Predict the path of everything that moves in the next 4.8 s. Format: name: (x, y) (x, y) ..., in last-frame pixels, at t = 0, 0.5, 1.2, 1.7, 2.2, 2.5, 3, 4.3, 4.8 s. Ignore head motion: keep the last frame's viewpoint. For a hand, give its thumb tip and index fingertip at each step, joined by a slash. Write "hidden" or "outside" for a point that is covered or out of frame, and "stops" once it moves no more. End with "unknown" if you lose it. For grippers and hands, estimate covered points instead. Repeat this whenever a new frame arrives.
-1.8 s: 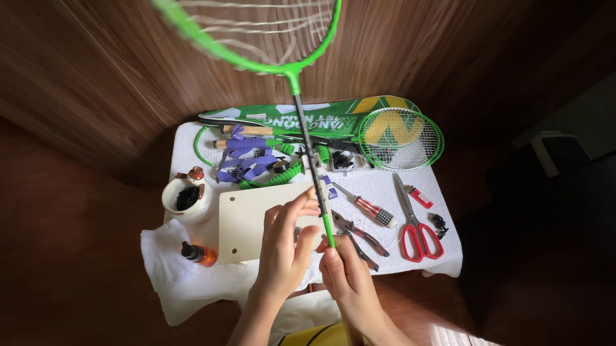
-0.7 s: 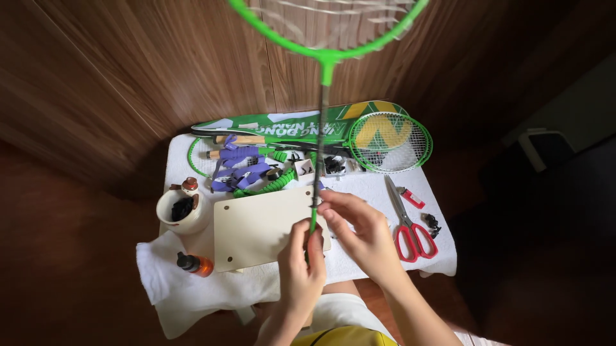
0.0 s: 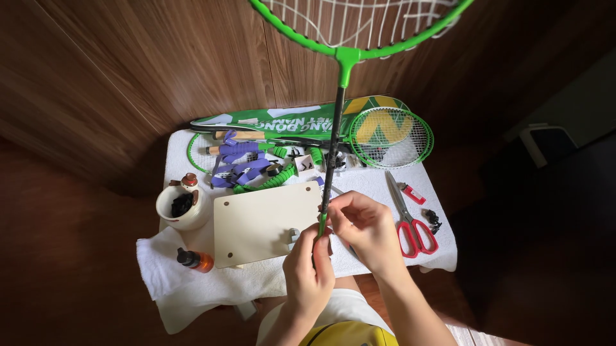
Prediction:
green badminton racket with bare wooden handle: (338, 113) (323, 109) (336, 111) (339, 115) (361, 119) (364, 122) (246, 115) (320, 118) (360, 119)
left hand: (323, 236)/(327, 225) (314, 252)/(334, 265) (322, 246)/(339, 262) (318, 255)/(330, 275) (329, 261)/(346, 277) (330, 263)/(347, 280) (263, 242)/(281, 256) (314, 264)/(328, 271) (328, 271)/(348, 286)
right hand: (332, 214)/(328, 210) (340, 221)/(332, 223) (342, 227)/(341, 217) (343, 226)/(336, 225) (366, 236)/(367, 213) (355, 238)/(349, 230) (417, 184)/(406, 175) (386, 196)/(381, 187) (343, 238)/(315, 233)

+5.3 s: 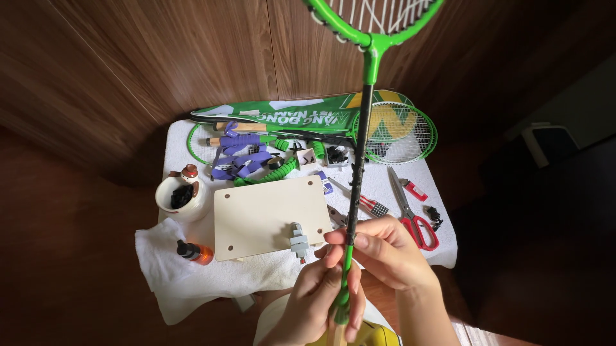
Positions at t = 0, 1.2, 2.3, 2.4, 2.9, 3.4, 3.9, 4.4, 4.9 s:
green badminton racket with bare wooden handle: (364, 113) (395, 123) (395, 125) (394, 125) (380, 120) (403, 105) (360, 120) (340, 124) (342, 124)
left hand: (340, 266)/(355, 287) (356, 270)/(361, 291) (354, 268)/(377, 263) (353, 268)/(374, 248) (344, 260)/(366, 264) (340, 237)/(320, 233) (351, 222)/(349, 206) (343, 223)/(334, 212) (341, 227)/(336, 210)
right hand: (360, 238)/(336, 238) (370, 253)/(351, 246) (371, 249)/(360, 247) (369, 248)/(358, 244) (362, 249)/(343, 256) (376, 216)/(360, 213) (356, 231)/(343, 223) (346, 235)/(338, 224) (349, 234)/(337, 226)

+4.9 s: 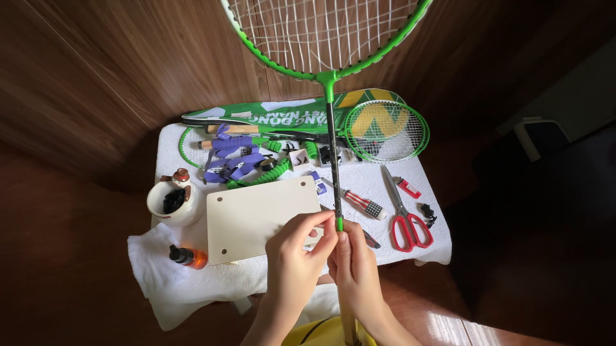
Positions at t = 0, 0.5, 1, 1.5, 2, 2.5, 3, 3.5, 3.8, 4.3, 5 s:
green badminton racket with bare wooden handle: (331, 125) (330, 128) (307, 123) (375, 106) (322, 120) (318, 128) (311, 134) (355, 101) (337, 112) (334, 119) (315, 126)
left hand: (333, 229)/(327, 212) (323, 228)/(330, 227) (318, 212)/(312, 209) (248, 203)/(262, 200) (326, 217)/(324, 207) (316, 218)/(321, 218) (307, 212)/(312, 212) (276, 210)/(294, 208) (296, 225)/(309, 227) (301, 220)/(319, 218) (313, 218)/(303, 207)
right hand: (341, 236)/(329, 228) (351, 239)/(335, 257) (314, 249)/(316, 243) (367, 226)/(347, 231) (332, 238)/(321, 229) (342, 246)/(323, 266) (328, 248)/(325, 254) (353, 233)/(337, 240) (343, 230)/(327, 237) (342, 232)/(325, 240) (328, 241)/(314, 245)

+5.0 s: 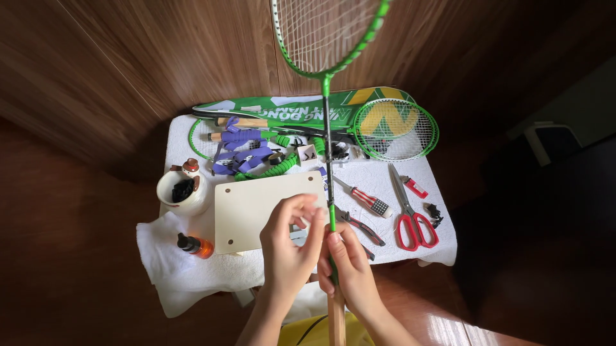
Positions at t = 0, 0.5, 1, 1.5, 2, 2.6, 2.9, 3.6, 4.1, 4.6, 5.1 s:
green badminton racket with bare wooden handle: (327, 120) (310, 124) (318, 131) (343, 123) (308, 127) (326, 126) (322, 128) (301, 132) (301, 131) (322, 125) (312, 128)
strip of black tape: hidden hidden hidden hidden hidden hidden (317, 210) (317, 212) (309, 220) (322, 215) (315, 210)
left hand: (322, 211)/(313, 200) (322, 214)/(314, 211) (322, 218)/(314, 217) (326, 220)/(320, 195) (312, 213)/(314, 211) (301, 207)/(322, 211) (330, 227)/(340, 212) (314, 211)/(310, 209) (303, 210)/(309, 215) (310, 228)/(323, 198) (316, 211)/(313, 212)
right hand: (335, 235)/(321, 239) (326, 240)/(316, 237) (331, 249)/(324, 254) (343, 244)/(331, 246) (327, 248)/(320, 251) (341, 246)/(334, 261) (340, 242)/(328, 261) (322, 245)/(323, 240) (328, 250)/(314, 258) (341, 243)/(328, 258) (335, 243)/(319, 256)

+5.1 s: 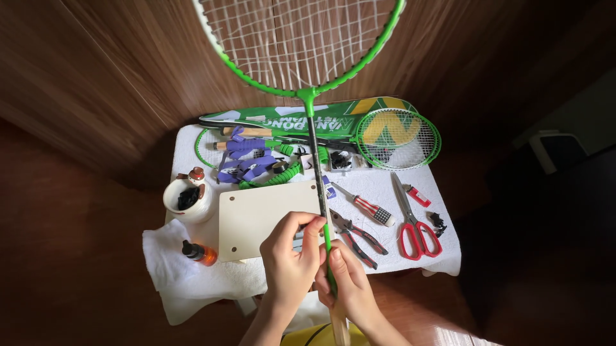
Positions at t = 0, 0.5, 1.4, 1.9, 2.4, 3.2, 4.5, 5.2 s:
green badminton racket with bare wooden handle: (314, 138) (310, 141) (316, 144) (318, 144) (329, 140) (311, 149) (312, 149) (318, 149)
strip of black tape: (316, 218) (310, 214) (308, 226) (305, 219) (309, 218) (296, 214) (314, 226) (320, 225)
left hand: (317, 219)/(314, 220) (311, 208)/(315, 214) (319, 221)/(321, 208) (310, 214)/(317, 211) (316, 229)/(319, 200) (295, 212)/(299, 208) (309, 231)/(310, 218) (319, 228)/(327, 216)
right hand: (336, 251)/(321, 264) (337, 252)/(331, 277) (329, 255)/(323, 254) (336, 256)/(328, 274) (333, 248)/(333, 256) (332, 250)/(322, 266) (342, 248)/(327, 274) (338, 253)/(326, 274)

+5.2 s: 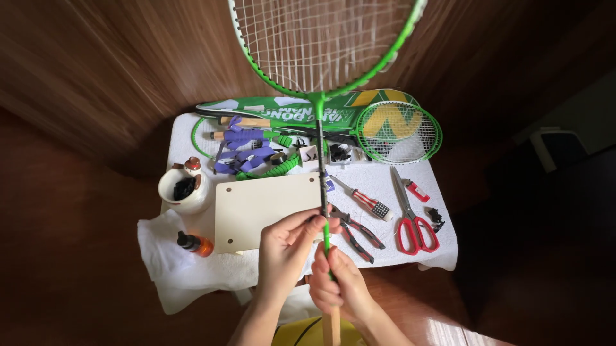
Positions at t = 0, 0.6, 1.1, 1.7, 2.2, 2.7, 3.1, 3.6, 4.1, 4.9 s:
green badminton racket with bare wooden handle: (321, 140) (313, 134) (361, 135) (291, 121) (314, 127) (296, 130) (291, 138) (304, 140) (314, 143) (262, 199)
strip of black tape: (321, 219) (314, 205) (314, 202) (314, 199) (309, 207) (315, 206) (319, 199) (322, 199) (323, 205) (304, 227)
left hand: (320, 222)/(328, 210) (311, 200)/(320, 201) (302, 217)/(364, 197) (307, 229)/(320, 238) (312, 236)/(321, 246) (312, 221)/(317, 226) (306, 221)/(315, 230) (314, 225)/(321, 229) (317, 231)/(326, 231) (324, 227)/(327, 219)
right hand: (339, 248)/(326, 268) (326, 244)/(316, 254) (356, 247)/(345, 270) (332, 267)/(331, 203) (316, 211)/(319, 198) (331, 212)/(331, 210) (336, 198)/(337, 194) (334, 200)/(331, 190) (328, 206)/(322, 199) (326, 228)/(321, 222)

